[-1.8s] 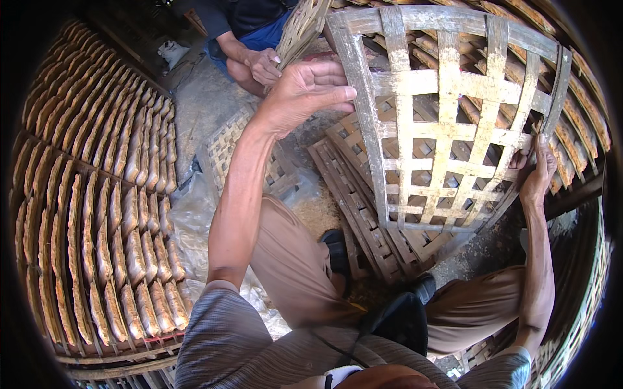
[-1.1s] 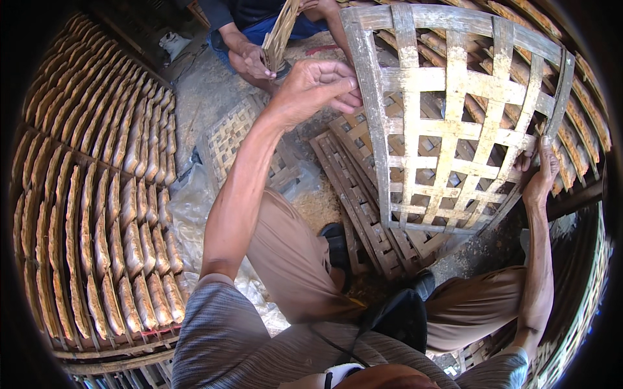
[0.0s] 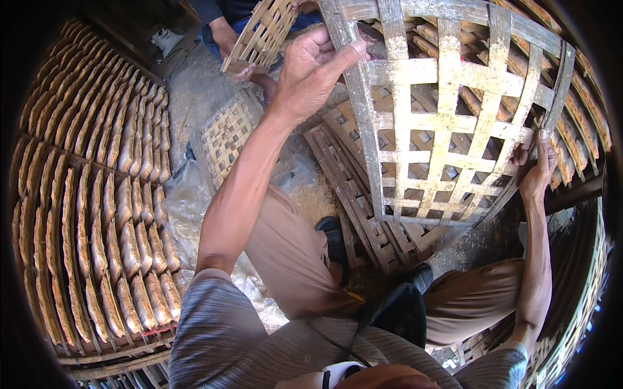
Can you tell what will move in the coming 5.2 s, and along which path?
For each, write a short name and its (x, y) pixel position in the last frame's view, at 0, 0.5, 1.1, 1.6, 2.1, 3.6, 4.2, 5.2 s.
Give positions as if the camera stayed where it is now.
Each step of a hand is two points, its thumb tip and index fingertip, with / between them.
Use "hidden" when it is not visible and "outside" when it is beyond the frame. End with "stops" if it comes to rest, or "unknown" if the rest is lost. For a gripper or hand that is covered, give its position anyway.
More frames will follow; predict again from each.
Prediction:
woven bamboo lattice tray: (448, 119) (441, 120) (448, 124) (451, 125) (454, 126) (453, 142) (450, 148) (448, 143)
left hand: (362, 52)/(363, 42) (380, 80)/(369, 77) (378, 98)/(371, 93) (381, 88)/(382, 75) (382, 129)/(382, 108) (390, 125)/(387, 115) (391, 125)/(378, 121) (400, 115)/(394, 110)
right hand: (540, 135)/(527, 145) (534, 128)/(522, 135) (539, 129)/(526, 136) (545, 127)/(533, 129) (554, 129)/(541, 124) (559, 133)/(548, 126) (561, 130)/(548, 129) (565, 135)/(555, 122)

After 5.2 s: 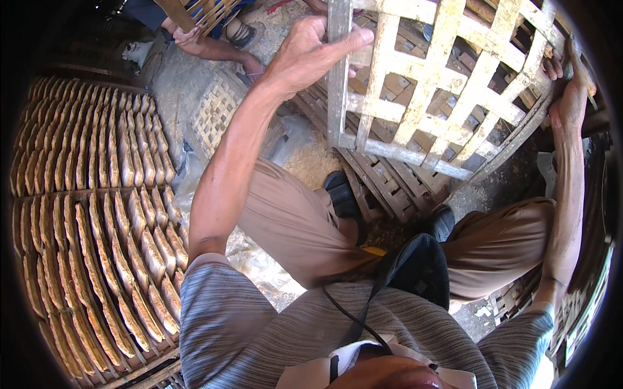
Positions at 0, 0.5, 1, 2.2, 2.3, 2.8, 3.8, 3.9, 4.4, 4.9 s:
woven bamboo lattice tray: (438, 66) (445, 57) (465, 39) (435, 21) (432, 1) (406, 33) (428, 24) (427, 21) (408, 24) (413, 21)
left hand: (370, 44)/(365, 42) (350, 82)/(349, 66) (346, 84)/(333, 75) (237, 22)/(286, 3) (238, 10)/outside outside outside outside outside outside

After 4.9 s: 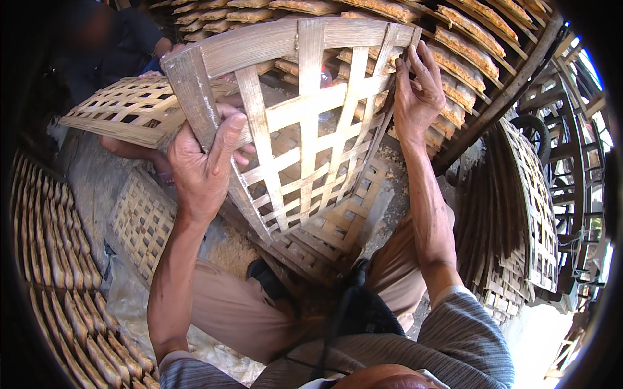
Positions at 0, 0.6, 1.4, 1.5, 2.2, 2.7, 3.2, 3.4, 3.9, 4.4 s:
woven bamboo lattice tray: (307, 126) (304, 127) (302, 127) (306, 128) (307, 139) (316, 133) (312, 136) (305, 140) stops
left hand: (236, 117)/(237, 118) (232, 124)/(232, 124) (229, 122)/(224, 121) (225, 120)/(223, 119) (238, 122)/(227, 116) (242, 121)/(230, 116) (246, 142)/(238, 132) (244, 161)/(239, 153) stops
right hand: (401, 64)/(407, 47) (393, 64)/(402, 54) (404, 80)/(403, 63) (399, 87)/(397, 71) (383, 117)/(379, 104) (401, 97)/(398, 93) (390, 128)/(386, 113) (384, 130)/(383, 117) (386, 137)/(382, 113) (381, 139)/(385, 112)

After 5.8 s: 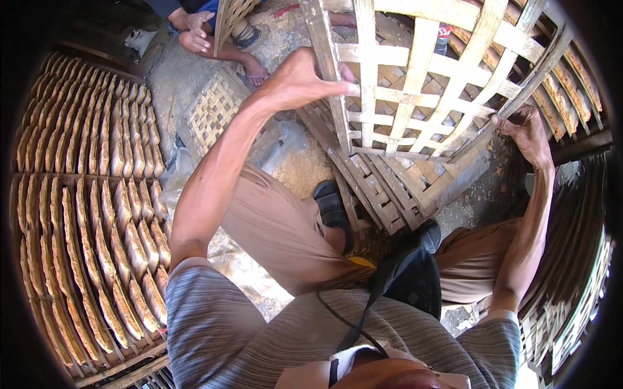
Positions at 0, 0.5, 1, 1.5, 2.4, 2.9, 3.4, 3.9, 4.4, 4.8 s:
woven bamboo lattice tray: (423, 73) (421, 61) (419, 62) (418, 64) (423, 51) (424, 63) stops
left hand: (351, 88)/(345, 72) (325, 31)/(343, 17) (330, 35)/(346, 22) (332, 34)/(350, 21) (335, 37)/(349, 26) (331, 35)/(345, 21) (335, 31)/(349, 15) stops
right hand: (495, 120)/(498, 116) (482, 131)/(485, 135) (350, 84)/(349, 66) (353, 87)/(356, 77) (375, 83)/(378, 85) (363, 113)/(371, 114) (353, 103)/(357, 108) (352, 100)/(348, 102) (353, 115)/(354, 113) (355, 113)/(355, 110)

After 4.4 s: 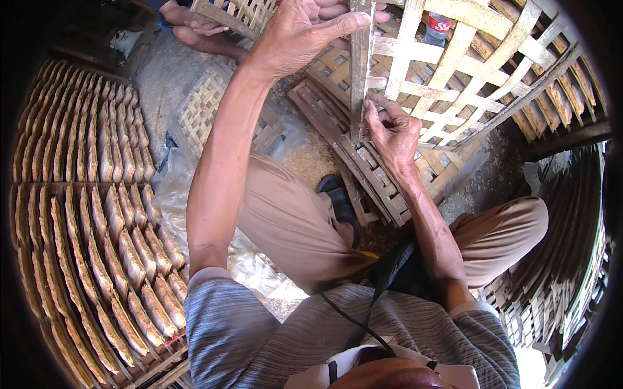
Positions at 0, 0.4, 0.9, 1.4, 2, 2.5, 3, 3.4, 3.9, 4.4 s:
woven bamboo lattice tray: (446, 62) (445, 61) (438, 65) (438, 65) (448, 54) (462, 48) (457, 45) (460, 47) (459, 47) (456, 51)
left hand: (366, 20)/(376, 7) (368, 17)/(377, 5) (370, 15)/outside (368, 17)/(378, 2) (363, 25)/(373, 13) (361, 33)/(369, 18) (361, 33)/(372, 19) (365, 33)/(374, 19) (364, 32)/(374, 17) (373, 57)/(372, 39)
right hand: (367, 106)/(368, 105) (368, 104)/(367, 101) (376, 131)/(382, 128) (365, 127)/(371, 129) (399, 136)/(406, 135) unknown

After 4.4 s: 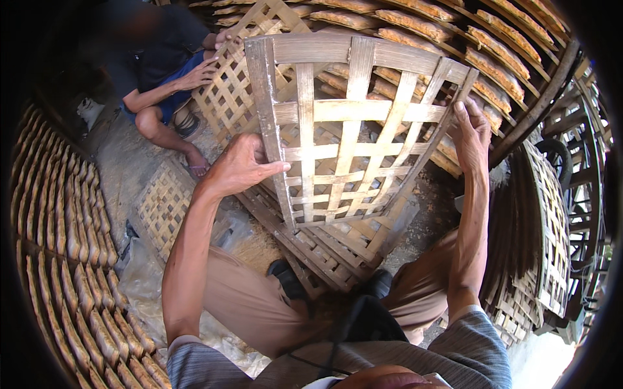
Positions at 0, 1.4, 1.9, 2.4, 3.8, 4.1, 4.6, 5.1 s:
woven bamboo lattice tray: (350, 136) (361, 131) (361, 130) (359, 133) (359, 140) (355, 152) (345, 157) (366, 155)
left hand: (285, 160)/(285, 143) (326, 63)/(330, 39) (322, 67)/(331, 36) (340, 74)/(329, 38) (349, 77)/(334, 10) (287, 57)/(252, 25) (289, 174)/(272, 165) (302, 142)/(300, 145)
right hand: (458, 102)/(448, 93) (457, 114)/(448, 106) (457, 115)/(448, 105) (456, 114)/(446, 107) (461, 121)/(450, 114) (447, 124)/(435, 115) (434, 119)/(425, 117) (474, 116)/(463, 112)

